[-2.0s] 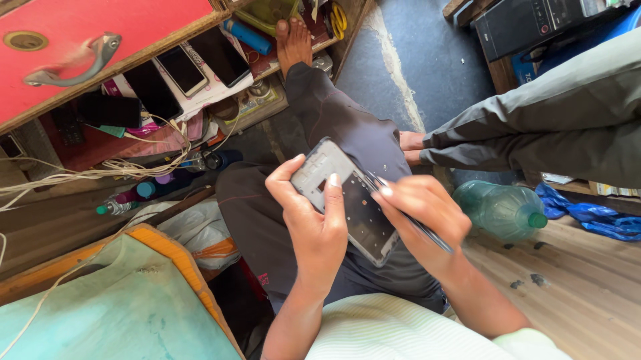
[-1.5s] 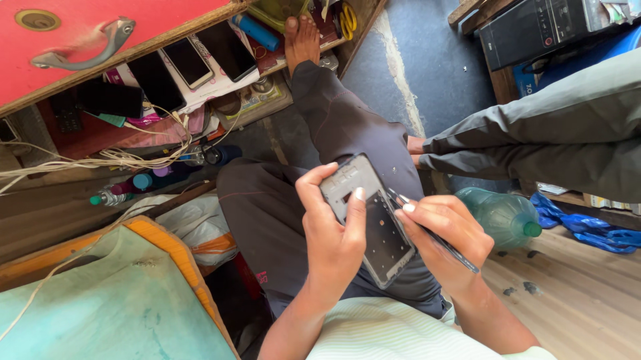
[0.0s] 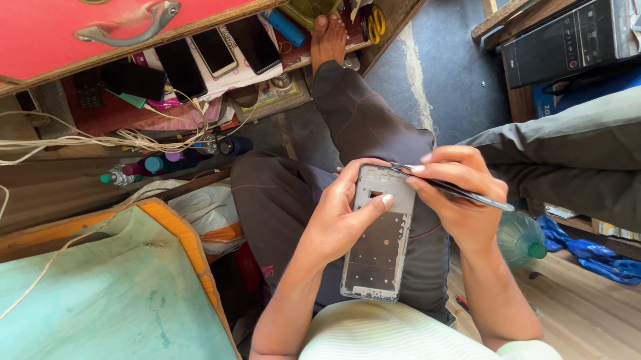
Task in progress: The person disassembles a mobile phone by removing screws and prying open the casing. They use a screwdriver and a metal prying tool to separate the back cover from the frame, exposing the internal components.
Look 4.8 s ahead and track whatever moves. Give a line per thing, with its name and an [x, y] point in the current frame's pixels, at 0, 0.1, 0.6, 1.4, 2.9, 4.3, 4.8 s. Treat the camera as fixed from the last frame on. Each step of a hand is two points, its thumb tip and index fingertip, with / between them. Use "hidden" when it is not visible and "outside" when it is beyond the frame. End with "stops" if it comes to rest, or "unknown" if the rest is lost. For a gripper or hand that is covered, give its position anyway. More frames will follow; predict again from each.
gray phone frame: [379, 233] [381, 235] [377, 234] [377, 232] [379, 219] [377, 188] [386, 207]
black tweezers: [451, 188] [434, 185] [426, 188] [452, 199] [451, 196] [456, 205] [470, 235]
left hand: [392, 199]/[391, 169] [394, 199]/[391, 170] [397, 198]/[397, 169] [393, 198]/[395, 168] [362, 257]/[347, 198] [348, 179]/[344, 137] [368, 189]/[359, 144]
right hand: [405, 181]/[415, 165] [395, 179]/[405, 163] [387, 187]/[393, 172] [411, 178]/[424, 173] [419, 168]/[436, 164] [423, 188]/[431, 175] [433, 210]/[443, 203]

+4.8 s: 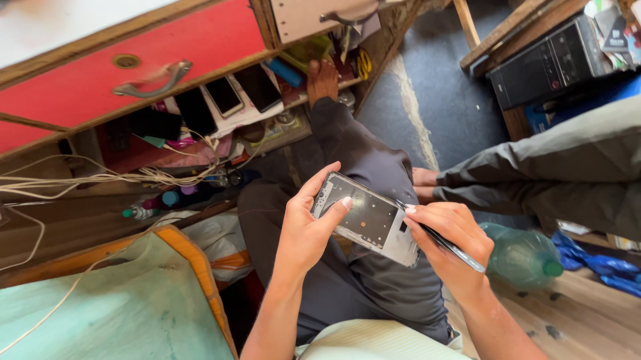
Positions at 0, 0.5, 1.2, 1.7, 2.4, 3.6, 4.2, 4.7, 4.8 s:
gray phone frame: [368, 219] [375, 224] [385, 237] [387, 240] [389, 240] [380, 243] [291, 276] [287, 271] [278, 277]
black tweezers: [441, 239] [440, 237] [428, 228] [416, 195] [413, 199] [436, 181] [348, 199] [292, 211] [299, 213]
left hand: [349, 203]/[340, 165] [359, 207]/[348, 167] [371, 216]/[352, 178] [373, 216]/[354, 186] [372, 216]/[357, 185] [365, 216]/[355, 185] [295, 239]/[293, 196] [284, 220]/[289, 203] [276, 216]/[284, 202]
right hand: [408, 219]/[414, 211] [404, 221]/[409, 211] [394, 214]/[397, 202] [380, 195]/[381, 180] [376, 200]/[377, 186] [399, 181]/[401, 171] [340, 196]/[334, 169] [326, 219]/[319, 212] [331, 220]/[323, 213]

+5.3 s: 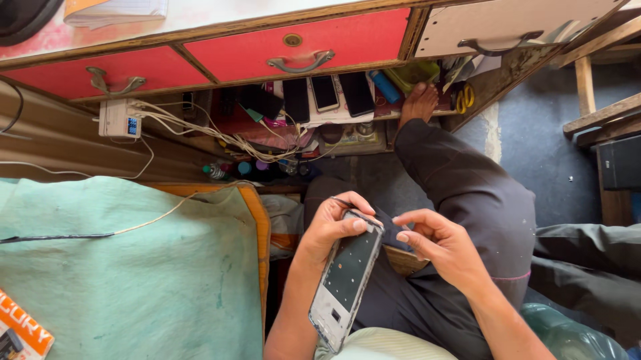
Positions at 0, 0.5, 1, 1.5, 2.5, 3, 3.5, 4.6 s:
gray phone frame: [347, 280] [374, 255] [379, 256] [381, 256] [363, 243] [344, 222] [341, 215] [356, 275]
black tweezers: [356, 210] [363, 210] [372, 214] [375, 212] [338, 199] [313, 179] [312, 173] [369, 214]
left hand: [363, 222]/[366, 209] [375, 215]/[367, 202] [383, 217]/[376, 206] [384, 216]/[376, 205] [356, 200]/[348, 190] [329, 180]/[319, 171] [327, 173]/[318, 165] [376, 226]/[376, 211]
right hand: [404, 236]/[399, 224] [406, 223]/[411, 213] [403, 227]/[401, 214] [405, 222]/[407, 211] [425, 221]/[430, 219] [410, 234]/[410, 217] [386, 276]/[380, 267] [400, 228]/[397, 197]

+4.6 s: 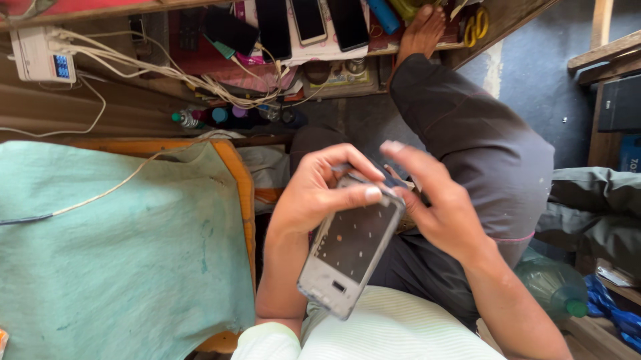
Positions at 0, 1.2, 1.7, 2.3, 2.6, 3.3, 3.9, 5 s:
gray phone frame: [351, 247] [348, 146] [331, 143] [340, 146] [334, 144] [308, 143] [324, 153] [324, 163]
black tweezers: [366, 178] [405, 185] [412, 229] [404, 234] [430, 213] [428, 206] [451, 178] [460, 180]
left hand: [374, 192]/[374, 174] [297, 146]/[343, 106] [295, 155]/[325, 101] [313, 168]/[333, 108] [306, 164]/[326, 106] [254, 168]/[304, 103] [266, 158]/[324, 115] [278, 144]/[330, 120]
right hand: [399, 190]/[398, 156] [389, 208]/[381, 202] [382, 220]/[387, 203] [377, 221]/[380, 205] [397, 209]/[404, 196] [398, 212]/[403, 201] [427, 184]/[435, 169] [433, 183]/[446, 171]

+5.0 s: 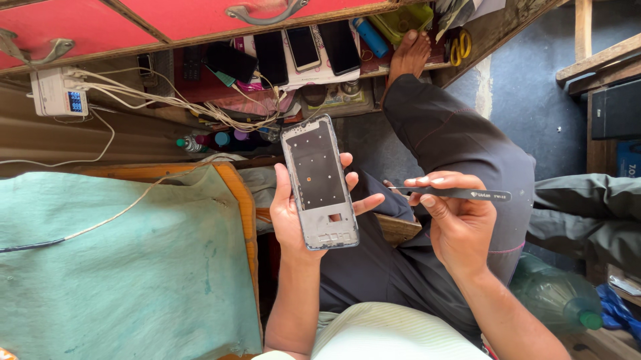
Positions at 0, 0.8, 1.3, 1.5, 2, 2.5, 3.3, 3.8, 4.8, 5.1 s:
gray phone frame: [319, 182] [312, 179] [340, 192] [350, 199] [329, 183] [326, 180] [328, 180] [330, 179] [395, 194] [397, 195]
black tweezers: [451, 193] [447, 202] [435, 191] [446, 190] [478, 209] [424, 269] [417, 268] [417, 263] [422, 270] [423, 266]
left hand: [276, 166]/[324, 142] [264, 168]/[309, 138] [293, 161]/[360, 147] [304, 161]/[373, 156] [272, 173]/[358, 162] [276, 208]/[346, 158] [278, 207]/[348, 159] [280, 201]/[350, 159] [354, 164]/[410, 175] [358, 165]/[410, 175]
right hand: [426, 198]/[437, 186] [424, 209]/[433, 194] [435, 195]/[438, 181] [433, 198]/[435, 184] [445, 211]/[456, 201] [381, 260]/[401, 249] [377, 257]/[395, 248] [379, 256]/[391, 245] [379, 272]/[385, 258] [382, 270]/[389, 257]

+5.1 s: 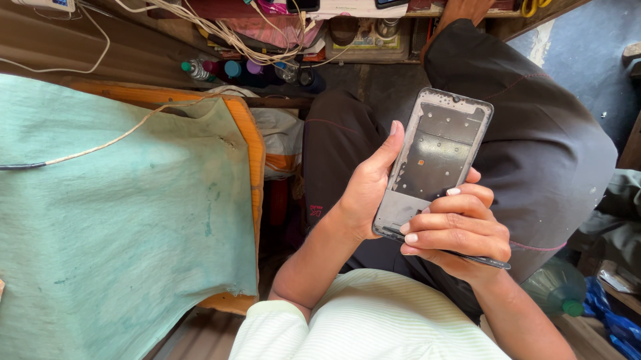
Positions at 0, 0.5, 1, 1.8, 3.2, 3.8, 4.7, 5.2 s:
gray phone frame: [433, 167] [433, 168] [429, 164] [428, 162] [379, 98] [370, 86] [368, 87] [383, 107]
black tweezers: [449, 251] [451, 249] [444, 242] [447, 238] [464, 31] hidden hidden hidden
dark blue smartphone: [392, 3] [392, 3] [392, 3] [392, 3] [392, 3] outside outside hidden
left hand: [393, 124]/[456, 147] [397, 126]/[456, 150] [394, 123]/[452, 143] [395, 120]/[453, 142] [352, 69]/[391, 73] [342, 57]/[379, 59] [340, 51]/[379, 57] [362, 65]/[398, 72]
right hand: [401, 247]/[412, 235] [404, 250]/[414, 237] [399, 237]/[409, 225] [405, 235]/[415, 224] [445, 31]/[441, 16] outside [370, 7]/outside unknown

